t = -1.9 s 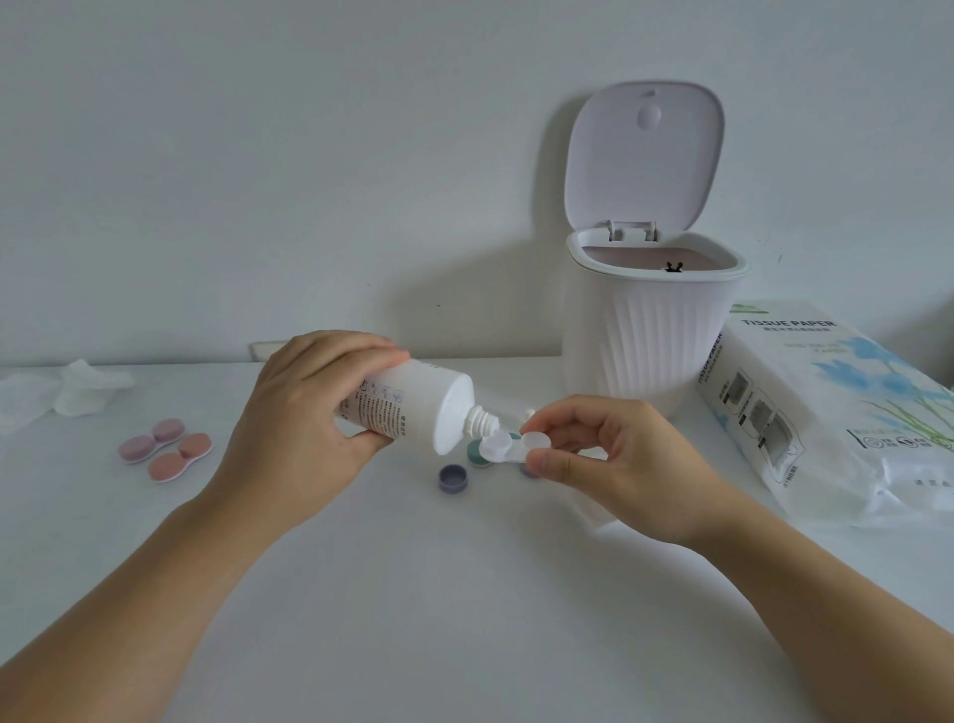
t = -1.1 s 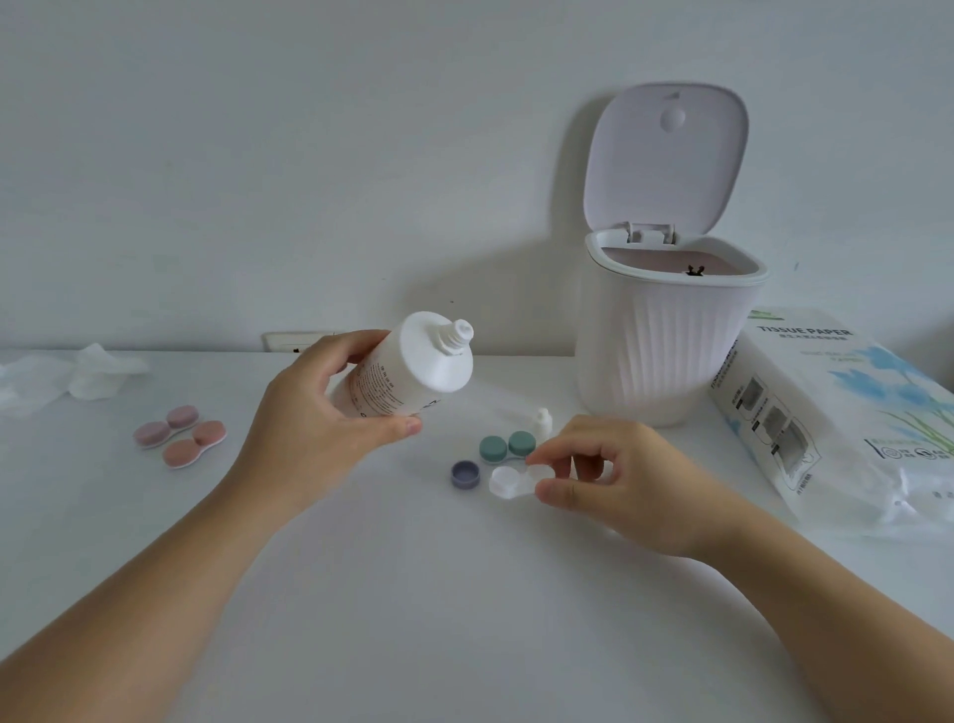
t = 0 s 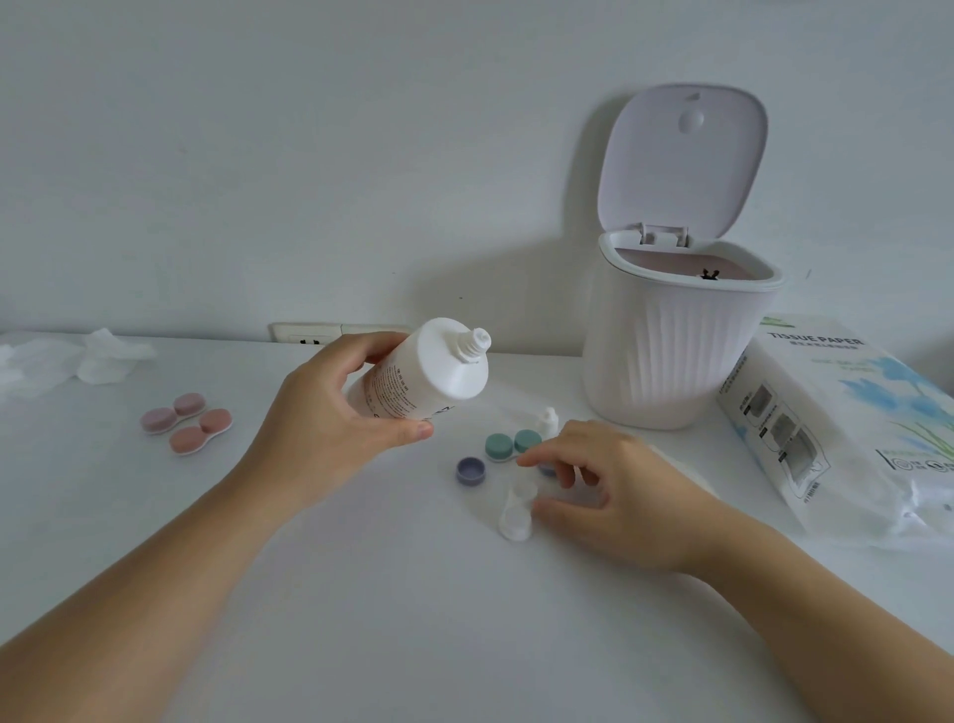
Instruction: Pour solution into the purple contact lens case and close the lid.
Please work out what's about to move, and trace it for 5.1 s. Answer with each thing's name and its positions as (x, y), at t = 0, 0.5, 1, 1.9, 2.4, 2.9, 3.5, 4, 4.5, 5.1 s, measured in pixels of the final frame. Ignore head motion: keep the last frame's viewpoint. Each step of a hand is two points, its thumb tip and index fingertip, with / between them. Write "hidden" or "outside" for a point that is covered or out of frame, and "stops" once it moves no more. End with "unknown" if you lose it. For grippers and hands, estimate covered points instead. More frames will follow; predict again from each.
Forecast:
white contact lens solution bottle: (420, 373) (421, 376) (418, 380) (423, 393) (427, 401) (423, 397) (423, 392) stops
white base of the purple lens case: (519, 510) (512, 505) (527, 472) (540, 446) (537, 455) (534, 460) (533, 463) (531, 464) (532, 461) (534, 456)
left hand: (425, 431)/(413, 346) (425, 431)/(413, 347) (417, 436)/(412, 353) (411, 433)/(422, 349) (402, 419)/(427, 353) (391, 410)/(431, 350) (386, 402)/(433, 353) (385, 408)/(434, 353) (389, 408)/(433, 351) (408, 418)/(427, 343)
right hand: (531, 501)/(518, 468) (522, 517)/(531, 492) (540, 486)/(546, 472) (546, 464)/(550, 450) (546, 471)/(547, 454) (543, 474)/(541, 457) (540, 475)/(539, 457) (539, 473)/(537, 454) stops

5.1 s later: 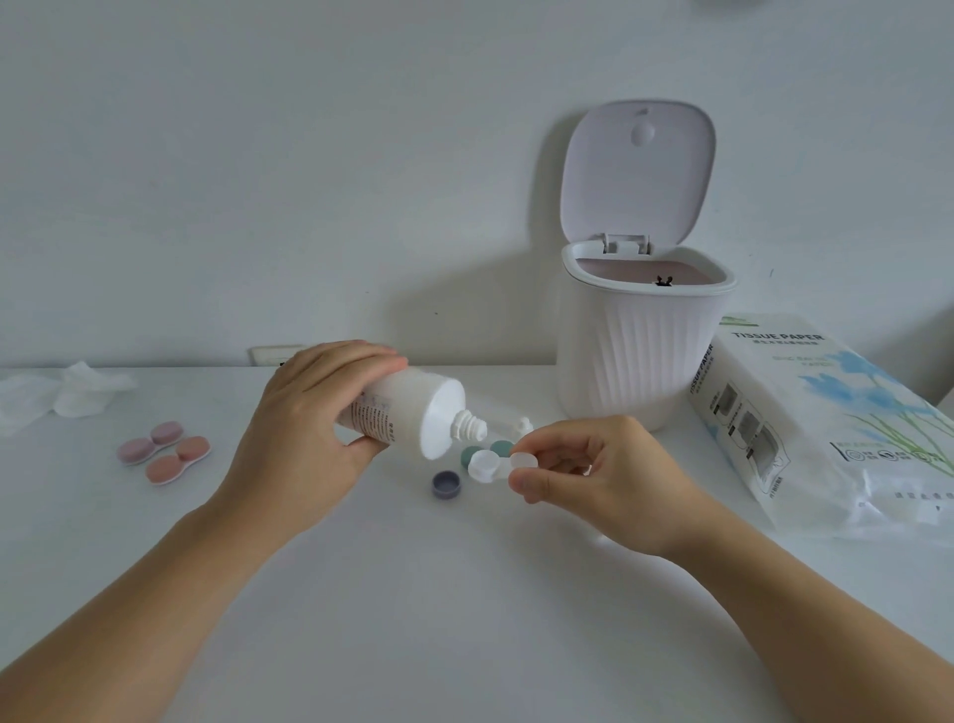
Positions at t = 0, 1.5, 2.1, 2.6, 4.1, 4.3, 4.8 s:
white contact lens solution bottle: (394, 407) (347, 372) stops
white base of the purple lens case: (502, 467) (506, 459) (496, 474) (481, 469) (483, 474) (485, 475) (493, 487)
purple lens case cap: hidden hidden hidden (525, 477) (502, 467) (503, 471) (514, 485)
left hand: (383, 436)/(396, 361) (387, 389)/(345, 320) (488, 499)/(487, 463) (474, 485)/(470, 464) (474, 491)/(473, 470) (478, 494)/(476, 467) (485, 507)/(483, 482)
right hand: (512, 477)/(511, 465) (515, 474)/(515, 462) (509, 488)/(503, 467) (521, 467)/(531, 449) (503, 479)/(484, 446) (507, 490)/(488, 456) (498, 508)/(513, 477)

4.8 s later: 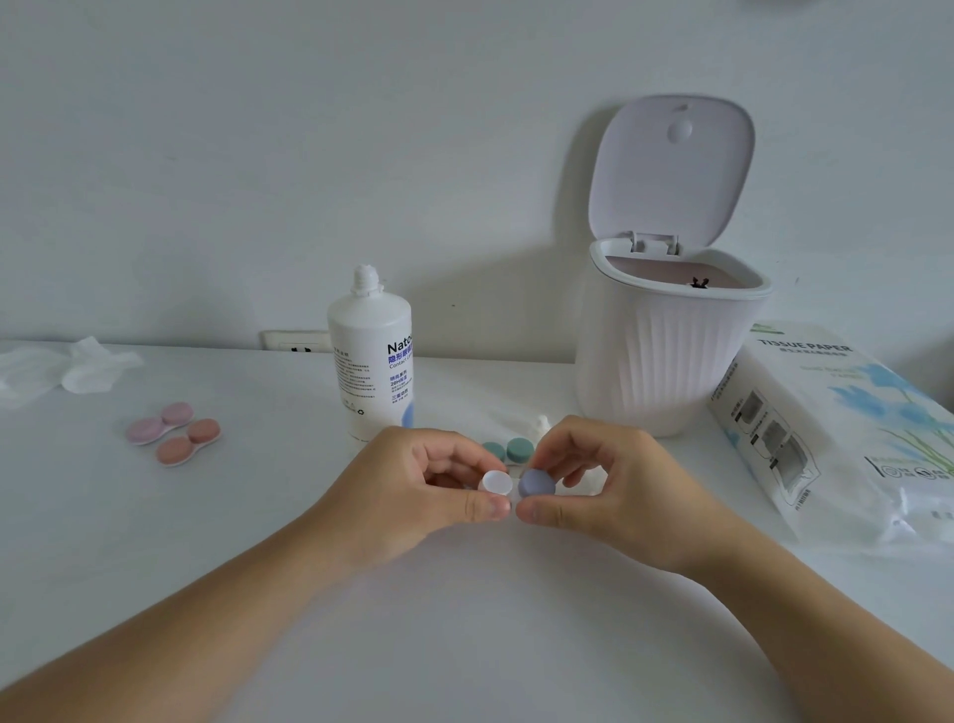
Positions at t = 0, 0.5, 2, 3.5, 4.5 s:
right hand: (520, 508)/(536, 477) (531, 502)/(519, 472) (533, 491)/(524, 468) (539, 489)/(517, 455) (524, 502)/(527, 475)

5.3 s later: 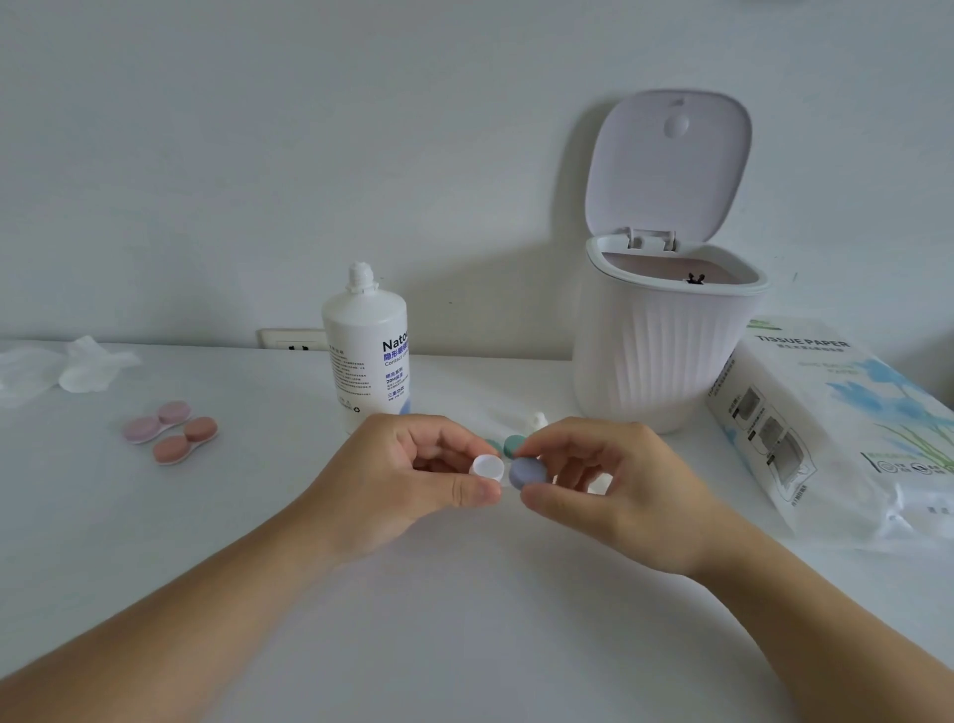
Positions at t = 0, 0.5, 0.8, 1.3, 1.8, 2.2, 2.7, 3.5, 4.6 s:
purple lens case cap: hidden hidden hidden hidden (459, 476) (459, 476) (465, 440) (493, 475) (493, 473)
left hand: (499, 492)/(498, 466) (499, 490)/(498, 467) (495, 496)/(495, 469) (497, 494)/(505, 455) (472, 487)/(472, 460) (470, 484)/(479, 448) (479, 452)/(471, 431) (498, 499)/(496, 461) (491, 500)/(517, 440)
right hand: (523, 492)/(521, 466) (516, 492)/(518, 468) (513, 497)/(519, 475) (519, 492)/(521, 473) (531, 490)/(537, 473) (530, 497)/(536, 480) (530, 493)/(533, 474) (519, 499)/(522, 479) (523, 491)/(525, 474)

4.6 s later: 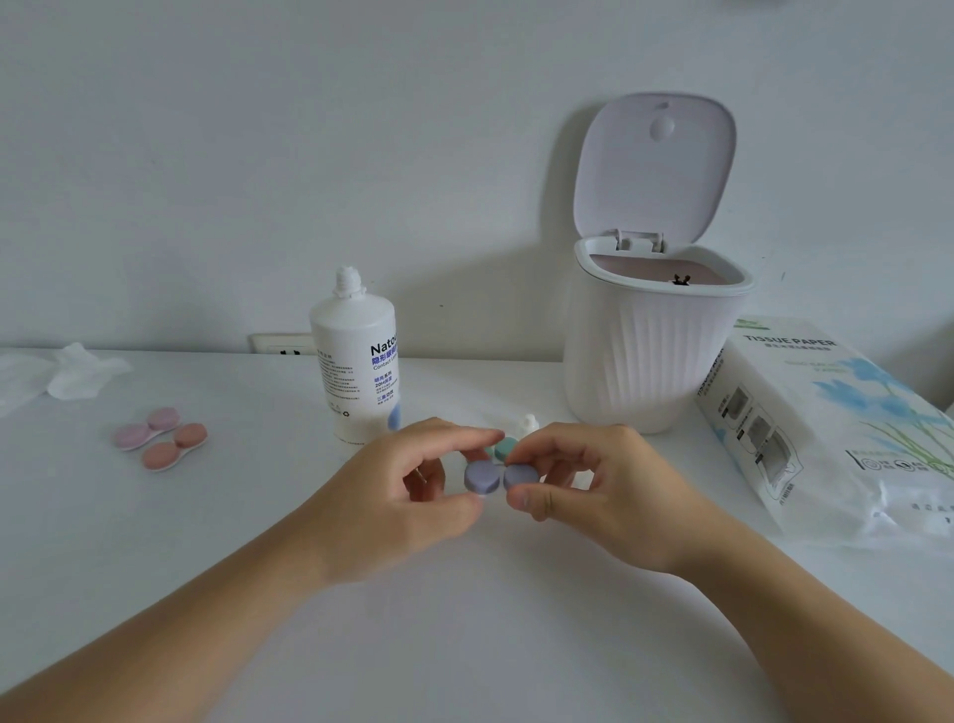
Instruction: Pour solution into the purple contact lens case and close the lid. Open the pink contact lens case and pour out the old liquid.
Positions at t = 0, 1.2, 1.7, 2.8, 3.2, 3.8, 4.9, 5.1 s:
salmon pink contact lens case: (174, 447) (174, 447) (174, 447) (174, 447) (174, 447) (174, 447) (363, 458) (463, 492)
salmon pink lens case cap: (189, 434) (189, 434) (189, 434) (189, 434) (189, 434) (189, 434) (384, 450) (482, 490)
left hand: (479, 503)/(506, 442) (495, 502)/(474, 464) (496, 500)/(473, 471) (485, 497)/(482, 470) (482, 506)/(482, 487) (391, 497)/(387, 490) (356, 481)/(353, 463) (459, 506)/(444, 491)

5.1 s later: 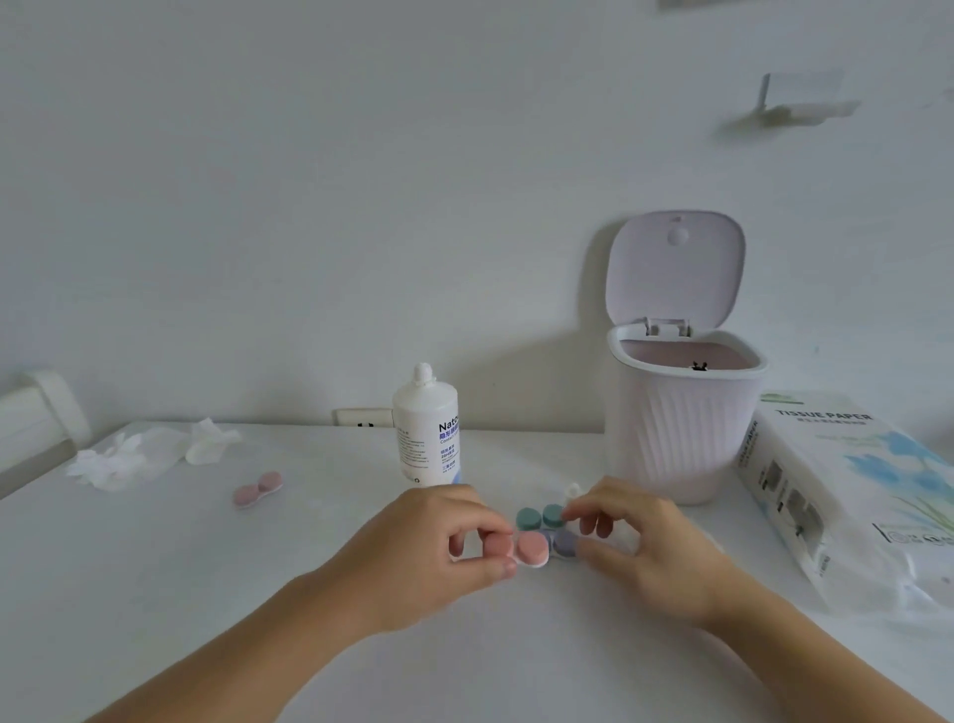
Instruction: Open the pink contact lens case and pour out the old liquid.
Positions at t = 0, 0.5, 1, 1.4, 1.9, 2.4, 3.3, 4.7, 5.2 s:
salmon pink contact lens case: (516, 549) (544, 578) (543, 585) (542, 590) (545, 591) stops
salmon pink lens case cap: (532, 547) (560, 575) (559, 583) (559, 586) (561, 590) (564, 591) (566, 591) (601, 540) hidden
left hand: (512, 560)/(500, 548) (548, 596)/(546, 565) (548, 608)/(537, 576) (546, 609)/(539, 582) (543, 609)/(541, 584) (549, 625)/(542, 592) stops
right hand: (571, 544)/(561, 521) (552, 594)/(560, 570) (550, 600)/(560, 576) (553, 600)/(569, 592) (558, 591)/(561, 591) (553, 596)/(546, 578) (557, 601)/(555, 596) (594, 545)/(586, 516) (563, 620)/(556, 578)

